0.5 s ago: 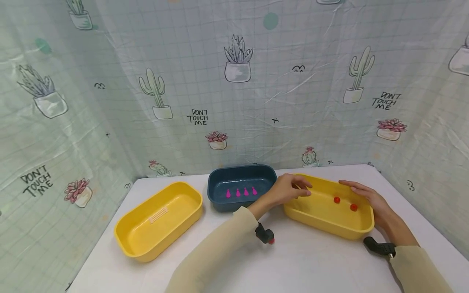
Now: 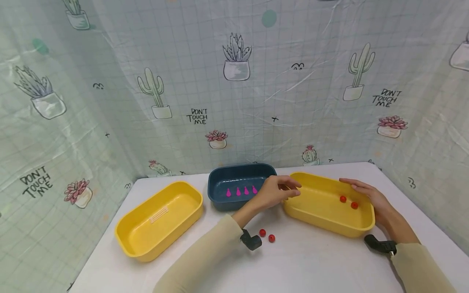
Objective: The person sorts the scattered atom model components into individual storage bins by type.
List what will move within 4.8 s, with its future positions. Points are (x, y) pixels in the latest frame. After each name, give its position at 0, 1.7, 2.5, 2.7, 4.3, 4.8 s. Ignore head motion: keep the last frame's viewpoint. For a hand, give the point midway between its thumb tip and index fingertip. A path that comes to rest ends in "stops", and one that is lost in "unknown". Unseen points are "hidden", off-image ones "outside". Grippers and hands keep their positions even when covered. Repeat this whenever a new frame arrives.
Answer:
left hand: (299, 191) (261, 227) (262, 233) (262, 234) (261, 229) (261, 228)

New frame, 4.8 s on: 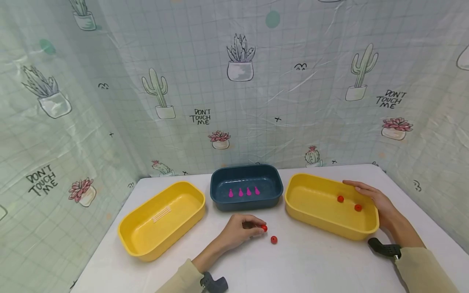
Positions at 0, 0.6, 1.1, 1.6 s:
small red atom ball: (265, 228) (266, 225) (276, 212) (290, 198)
left hand: (264, 229) (266, 226) (275, 213) (289, 200)

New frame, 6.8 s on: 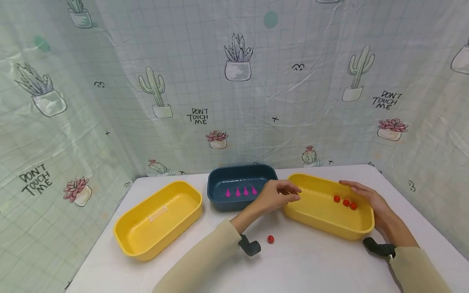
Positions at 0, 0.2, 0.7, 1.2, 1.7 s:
left hand: (299, 195) (292, 199) (275, 205) (267, 216) (268, 225)

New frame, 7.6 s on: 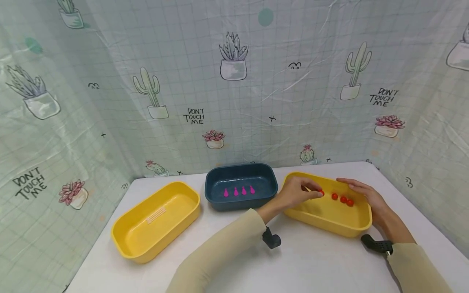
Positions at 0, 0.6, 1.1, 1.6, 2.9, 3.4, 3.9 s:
small red atom ball: (322, 192) (327, 194) (325, 196) (325, 201) (323, 203) (315, 196) (308, 189)
left hand: (321, 193) (327, 195) (327, 198) (326, 203) (325, 198) (321, 193) unknown

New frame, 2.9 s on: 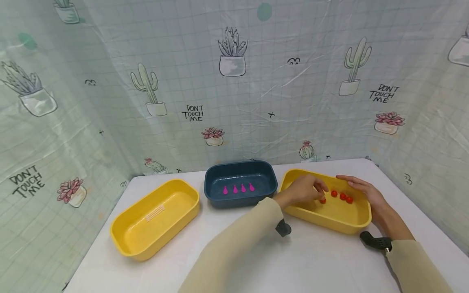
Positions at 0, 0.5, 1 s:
small red atom ball: (322, 200) (315, 193) (308, 186)

